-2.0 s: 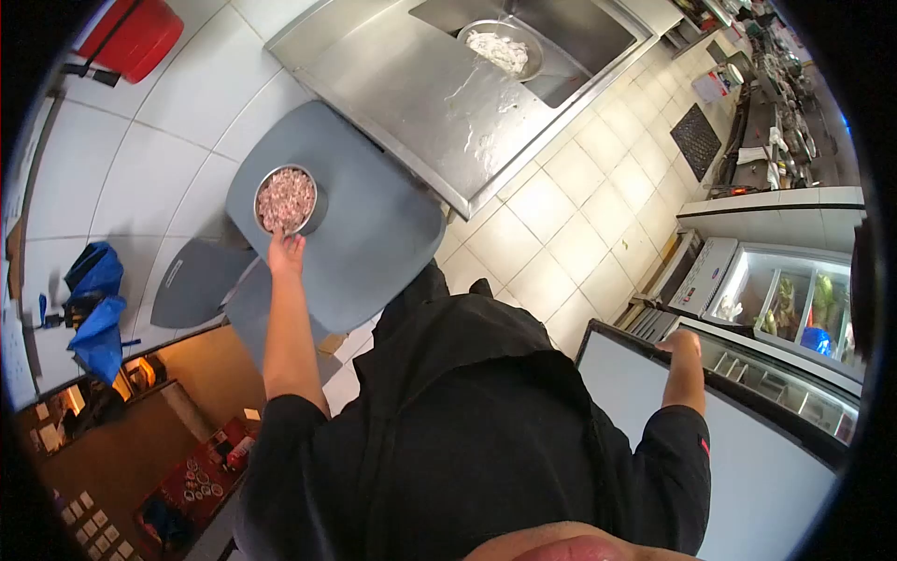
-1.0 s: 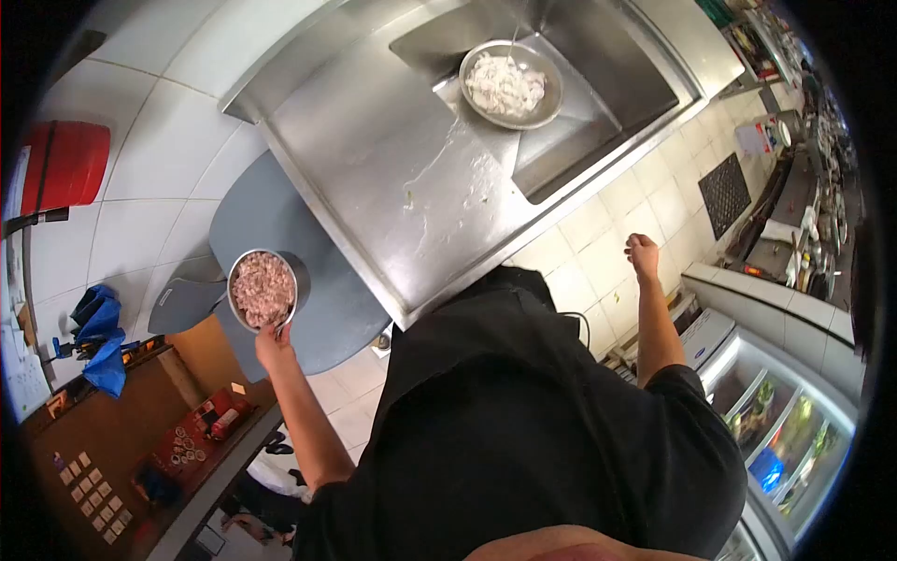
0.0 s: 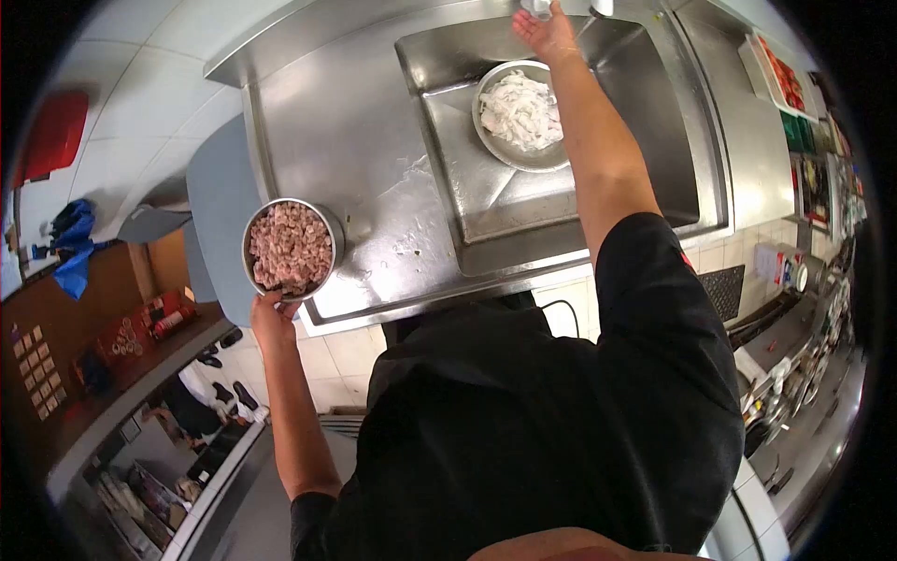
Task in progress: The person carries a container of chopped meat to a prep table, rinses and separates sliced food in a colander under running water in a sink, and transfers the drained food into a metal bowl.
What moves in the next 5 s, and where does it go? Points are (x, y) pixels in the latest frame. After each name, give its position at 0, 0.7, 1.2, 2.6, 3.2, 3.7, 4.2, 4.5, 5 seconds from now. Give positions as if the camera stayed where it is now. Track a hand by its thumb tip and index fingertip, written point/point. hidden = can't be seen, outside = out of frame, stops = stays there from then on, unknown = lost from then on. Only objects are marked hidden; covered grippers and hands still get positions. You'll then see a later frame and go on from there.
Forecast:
white sliced food: (520, 112) (520, 112) (520, 112) (522, 102) (524, 112) (518, 105) (513, 107) (510, 102) (508, 98)
right hand: (554, 5)/(533, 13) (546, 7)/(540, 12) (542, 67)/(532, 68) (485, 118)/(484, 105) (524, 120)/(537, 102) (495, 112)/(505, 96) (493, 94)/(502, 81) (517, 96)/(524, 91) (513, 84)/(524, 86)

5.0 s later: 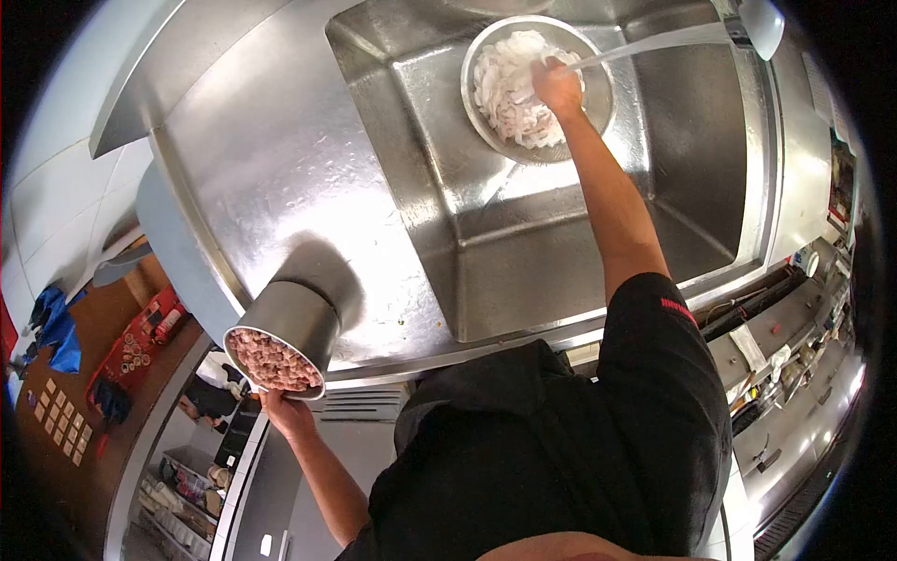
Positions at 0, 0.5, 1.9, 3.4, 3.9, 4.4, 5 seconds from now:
metal container of chopped meat: (282, 344) (280, 344) (281, 342) (281, 332) (299, 373) (368, 489) outside
round metal colander: (537, 90) (537, 90) (537, 90) (557, 154) (566, 252) stops
white sliced food: (523, 88) (530, 84) (527, 92) (552, 163) (560, 250) stops
left hand: (278, 382)/(267, 363) (275, 383)/(264, 364) (274, 384)/(266, 365) (286, 379)/(281, 364) (292, 404)/(284, 398) (349, 508)/(336, 501) outside
right hand: (528, 64)/(542, 62) (492, 118)/(513, 91) (520, 79)/(528, 67) (604, 84)/(606, 75) (657, 371)/(650, 373) (580, 427)/(575, 429) (674, 468)/(674, 460)

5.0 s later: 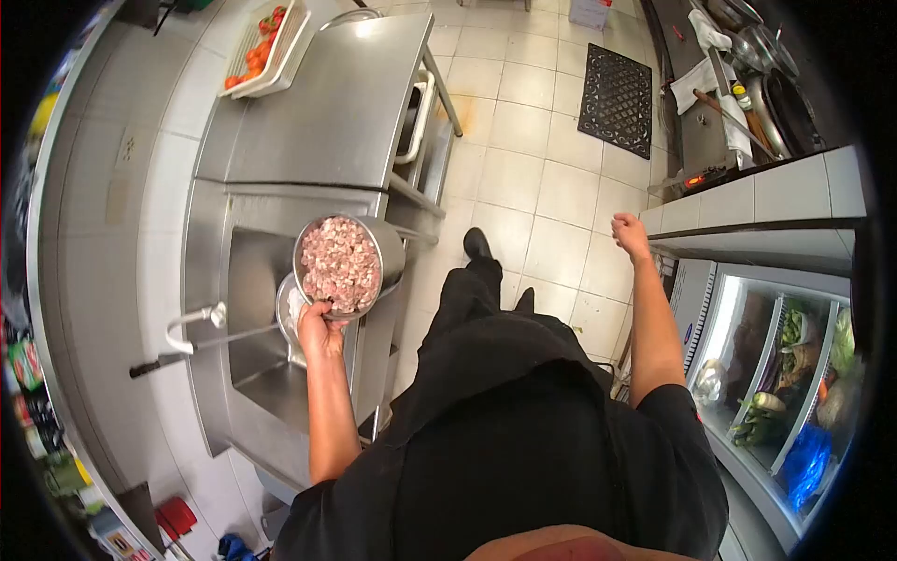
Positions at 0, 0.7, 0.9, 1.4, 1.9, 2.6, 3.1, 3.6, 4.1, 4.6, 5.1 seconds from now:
metal container of chopped meat: (343, 265) (423, 84) (436, 41) (440, 2) outside outside outside outside outside outside outside
left hand: (325, 303)/(321, 293) (418, 80)/(412, 78) (435, 33)/(429, 32) outside outside outside outside outside outside outside outside
right hand: (614, 222)/(614, 220) (641, 300)/(639, 302) (650, 184)/(649, 186) (574, 24)/(572, 26) outside outside outside outside outside outside outside

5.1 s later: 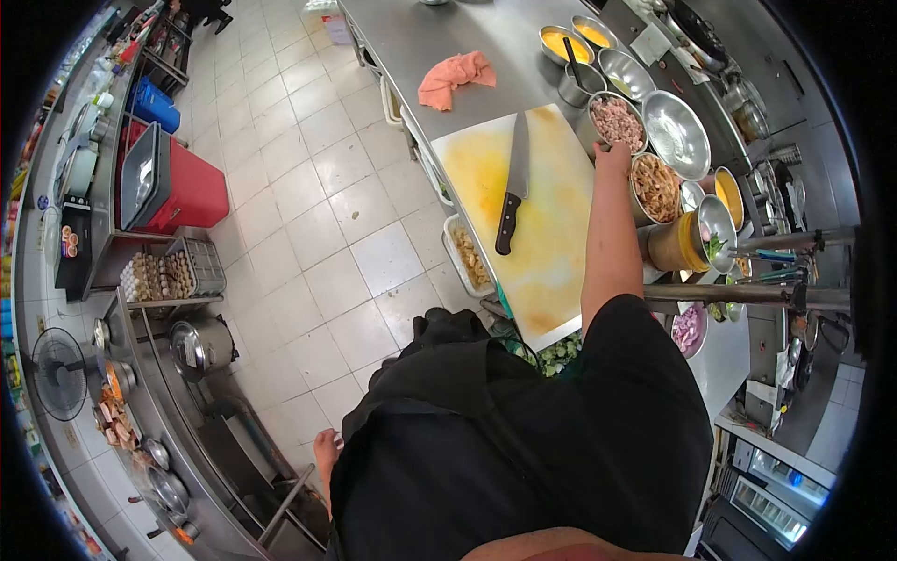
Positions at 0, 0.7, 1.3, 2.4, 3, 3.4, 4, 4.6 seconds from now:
metal container of chopped meat: (612, 125) hidden hidden hidden hidden (651, 123) (651, 123) hidden
large metal bowl of brown liquid: (167, 489) (167, 489) (167, 489) (203, 500) (317, 550) (430, 554) (608, 545) (655, 529)
left hand: (330, 430)/(333, 430) (312, 425)/(317, 424) (354, 472)/(358, 469) (349, 412)/(350, 404) (378, 446)/(381, 441) (452, 456)/(456, 449) (549, 444)/(550, 436) (685, 466)/(685, 462)
right hand: (597, 147)/(612, 149) (313, 181)/(314, 178) (192, 422)/(197, 416) (201, 483)/(202, 483) (284, 533)/(289, 529) (390, 552)/(396, 545) (576, 548)/(579, 541) (635, 537)/(636, 534)

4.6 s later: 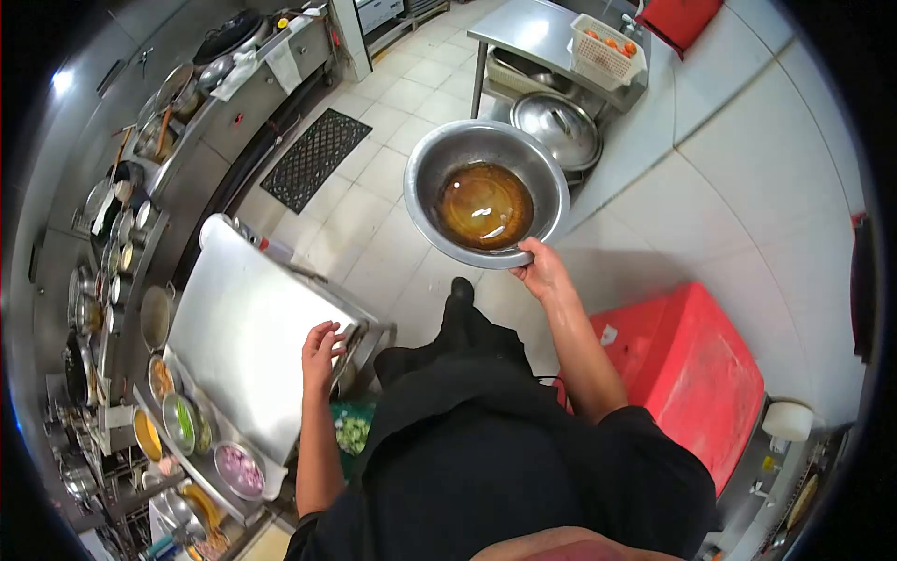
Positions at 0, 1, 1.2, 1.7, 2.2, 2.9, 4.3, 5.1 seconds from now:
large metal bowl of brown liquid: (486, 194) (510, 14) (529, 13) (567, 16) (588, 25) stops
left hand: (330, 332)/(332, 324) (311, 113)/(312, 116) (323, 63)/(323, 64) (353, 56)/(352, 58) (405, 1)/(404, 4) outside outside outside
right hand: (521, 241)/(515, 239) (506, 17)/(505, 20) (516, 13)/(518, 16) (546, 5)/(548, 9) outside outside/(583, 8) (592, 34)/(592, 43) (581, 45)/(585, 48)

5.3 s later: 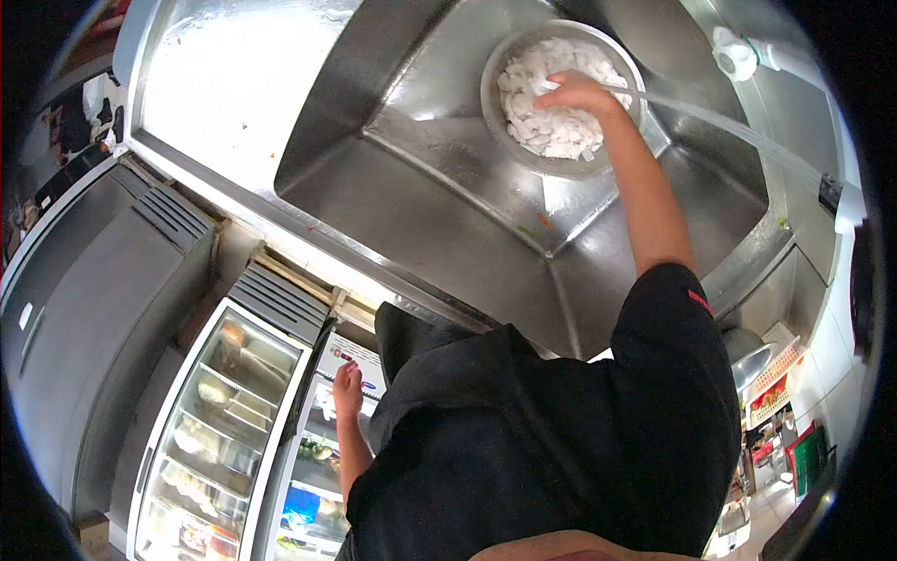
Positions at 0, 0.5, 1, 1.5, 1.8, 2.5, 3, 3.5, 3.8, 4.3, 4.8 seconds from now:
white sliced food: (558, 100) (540, 94) (546, 91) (542, 93) (542, 92) (550, 90) (538, 99) (546, 101) (553, 105) (560, 112) (555, 112)
left hand: (358, 370)/(356, 363) (355, 347)/(353, 339) (351, 355)/(349, 347) (364, 362)/(362, 354) (353, 355)/(352, 347) (359, 358)/(357, 350) (360, 358)/(358, 349) (352, 352)/(349, 343) (361, 350)/(359, 341) (354, 340)/(353, 333) (337, 336)/(336, 328)
right hand: (541, 104)/(547, 76) (554, 69)/(566, 61) (527, 117)/(534, 90) (558, 87)/(565, 76) (536, 94)/(539, 78) (495, 60)/(497, 52) (524, 42)/(526, 33) (539, 99)/(542, 85) (509, 80)/(524, 56) (543, 101)/(543, 79) (544, 89)/(544, 86)

